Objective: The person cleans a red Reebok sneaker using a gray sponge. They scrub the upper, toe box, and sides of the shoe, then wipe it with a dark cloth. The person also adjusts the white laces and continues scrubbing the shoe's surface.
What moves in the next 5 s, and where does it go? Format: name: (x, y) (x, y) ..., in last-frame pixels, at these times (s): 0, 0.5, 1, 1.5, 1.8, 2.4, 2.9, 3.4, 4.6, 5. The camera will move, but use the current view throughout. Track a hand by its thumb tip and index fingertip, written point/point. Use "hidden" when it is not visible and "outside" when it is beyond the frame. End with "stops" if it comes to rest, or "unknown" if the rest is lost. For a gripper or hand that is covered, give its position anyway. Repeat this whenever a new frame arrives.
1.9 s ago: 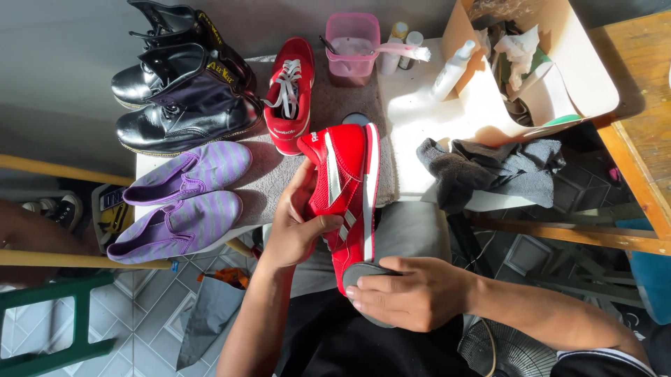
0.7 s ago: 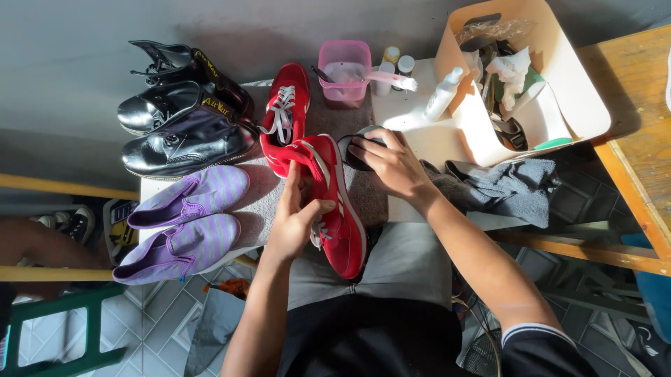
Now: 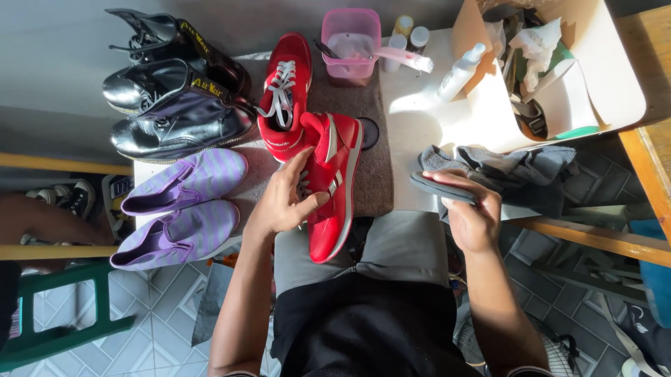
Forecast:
round gray sponge: (443, 188) (369, 221) (339, 259) (338, 258) (339, 265) (352, 213) (358, 205) (373, 208) (381, 258) (395, 256)
left hand: (324, 199)/(313, 148) (313, 185)/(309, 148) (321, 186)/(313, 149) (323, 183)/(316, 148) (320, 181)/(315, 148) (316, 182)/(315, 146) (317, 170)/(319, 142) (331, 172)/(330, 143) (339, 212)/(331, 146) (346, 209)/(334, 145)
right hand: (442, 199)/(434, 178) (367, 232)/(352, 222) (342, 281)/(320, 266) (344, 273)/(318, 267) (345, 278)/(319, 273) (356, 235)/(335, 222) (353, 224)/(338, 210) (370, 224)/(355, 219) (372, 267)/(357, 262) (387, 263)/(373, 257)

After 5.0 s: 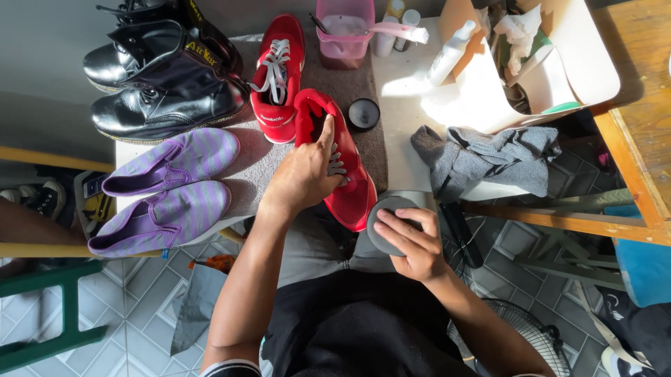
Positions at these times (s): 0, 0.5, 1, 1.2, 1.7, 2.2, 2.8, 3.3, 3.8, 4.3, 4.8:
red Reebok sneaker: (340, 160) (343, 158) (347, 159) (345, 160) (334, 164) (331, 162) (342, 159) (328, 166) (319, 193) (364, 222) (375, 249)
round gray sponge: (395, 225) (397, 224) (387, 236) (393, 232) (407, 199) (391, 230) (335, 251) (409, 193) (375, 115) (403, 157) (422, 185)
left hand: (343, 183)/(331, 118) (344, 181)/(333, 117) (348, 176)/(337, 113) (350, 177)/(338, 114) (335, 187)/(325, 118) (331, 185)/(320, 117) (342, 182)/(338, 122) (332, 192)/(316, 131) (304, 190)/(303, 182) (346, 244)/(338, 237) (320, 217)/(375, 227)
right hand: (387, 233)/(373, 227) (392, 232)/(374, 224) (381, 243)/(368, 232) (391, 240)/(376, 229) (403, 205)/(391, 194) (395, 243)/(373, 238) (322, 261)/(313, 256) (415, 207)/(393, 197) (377, 136)/(364, 120) (408, 160)/(417, 158) (425, 203)/(429, 174)

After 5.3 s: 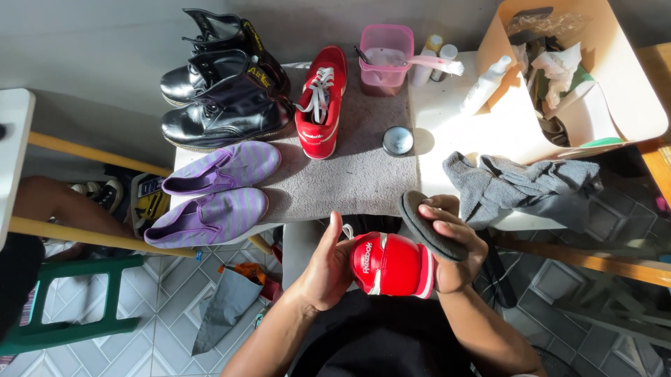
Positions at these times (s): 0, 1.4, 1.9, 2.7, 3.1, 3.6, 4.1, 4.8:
red Reebok sneaker: (390, 266) (392, 253) (390, 259) (359, 240) (365, 232) (363, 218) (366, 195) (372, 177)
round gray sponge: (433, 225) (459, 214) (437, 218) (426, 227) (438, 226) (442, 218) (498, 208) (511, 194)
left hand: (333, 213)/(396, 241) (338, 315)/(368, 288) (355, 336)/(380, 299) (301, 293)/(366, 267) (314, 312)/(369, 255) (354, 344)/(366, 255) (356, 302)/(349, 235) (352, 184)/(332, 188)
right hand: (434, 235)/(437, 229) (463, 227)/(473, 204) (440, 230)/(447, 207) (434, 240)/(429, 225) (447, 248)/(422, 233) (451, 244)/(417, 224) (501, 222)/(478, 209) (502, 199)/(493, 196)

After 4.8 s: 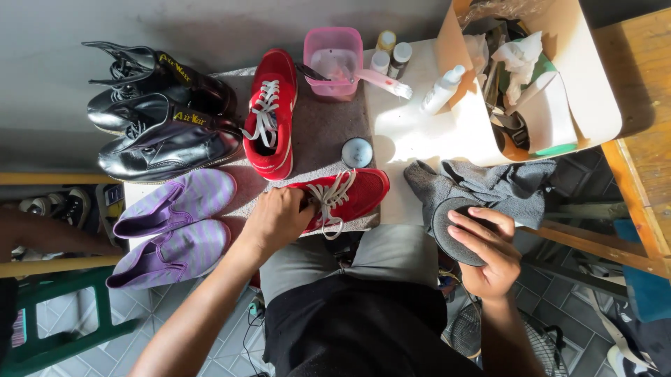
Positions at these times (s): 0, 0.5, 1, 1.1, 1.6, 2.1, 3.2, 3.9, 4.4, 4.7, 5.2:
red Reebok sneaker: (333, 198) (323, 214) (318, 219) (313, 219) (308, 216) (311, 219) (285, 246) (286, 250) (288, 250) (288, 252) (289, 246)
round gray sponge: (463, 230) (463, 223) (428, 220) (398, 226) (355, 233) (380, 209) (309, 248) (304, 244) (295, 221) (303, 202) (358, 180)
left hand: (314, 209)/(294, 214) (310, 221)/(304, 197) (321, 215)/(321, 206) (307, 199)/(300, 209) (322, 219)/(303, 201) (320, 221)/(305, 203) (275, 252)/(256, 246) (271, 249)/(257, 246) (270, 248)/(258, 244) (270, 248)/(259, 245) (273, 243)/(244, 244)
right hand: (456, 236)/(446, 232) (452, 229)/(447, 225) (419, 235)/(413, 226) (391, 238)/(380, 230) (359, 250)/(338, 244) (378, 221)/(358, 216) (315, 265)/(301, 265) (308, 259)/(297, 264) (294, 235)/(279, 229) (304, 215)/(288, 206) (357, 191)/(341, 179)

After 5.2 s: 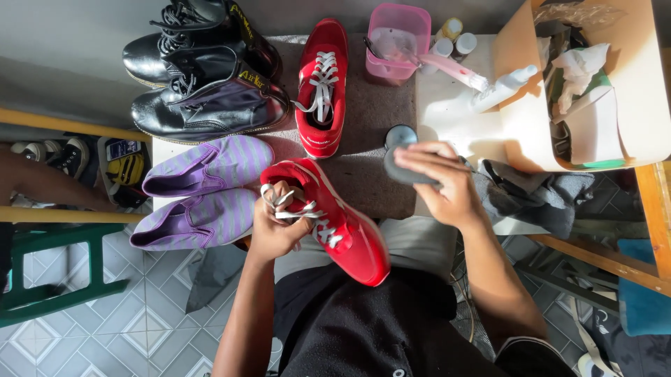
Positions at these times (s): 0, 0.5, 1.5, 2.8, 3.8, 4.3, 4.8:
red Reebok sneaker: (328, 223) (358, 189) (358, 193) (357, 191) (360, 191) (373, 186) (388, 200)
round gray sponge: (413, 164) (467, 145) (459, 184) (459, 190) (467, 198) (472, 203) (443, 211)
left hand: (311, 218)/(284, 215) (341, 195)/(333, 184) (329, 195)/(349, 187) (338, 192)/(328, 186) (354, 194)/(338, 186) (345, 177)/(332, 169) (317, 181)/(344, 180)
right hand: (409, 176)/(396, 162) (462, 148)/(460, 131) (453, 189)/(449, 174) (453, 195)/(450, 180) (462, 203)/(459, 188) (468, 209)/(464, 192) (436, 221)/(417, 214)

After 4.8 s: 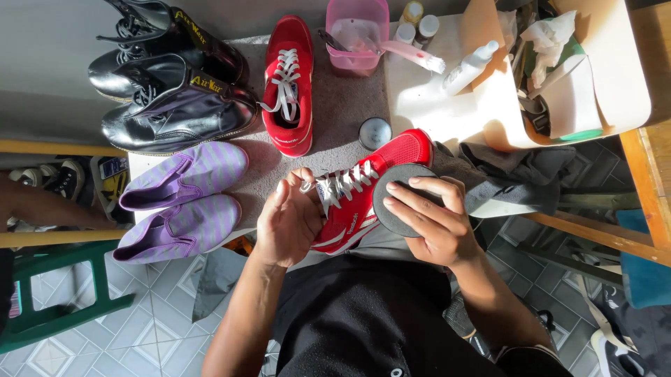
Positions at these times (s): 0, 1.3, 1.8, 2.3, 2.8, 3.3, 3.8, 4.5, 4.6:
red Reebok sneaker: (356, 193) (354, 191) (359, 182) (356, 177) (347, 177) (354, 179) (353, 164) (350, 159) (345, 160)
round gray sponge: (407, 199) (367, 244) (376, 209) (380, 215) (426, 212) (452, 205) (375, 198) (372, 228) (371, 252)
left hand: (281, 181)/(311, 177) (257, 209)/(298, 192) (253, 220)/(302, 198) (253, 230)/(300, 202) (243, 222)/(291, 194) (245, 213)/(295, 192) (235, 212)/(289, 182) (228, 196)/(279, 177) (225, 197)/(277, 176)
right hand: (401, 211)/(382, 205) (369, 256)/(344, 249) (372, 229)/(352, 213) (382, 228)/(354, 219) (423, 236)/(408, 217) (439, 221)/(438, 206) (368, 218)/(351, 203) (373, 246)/(350, 242) (379, 269)/(349, 266)

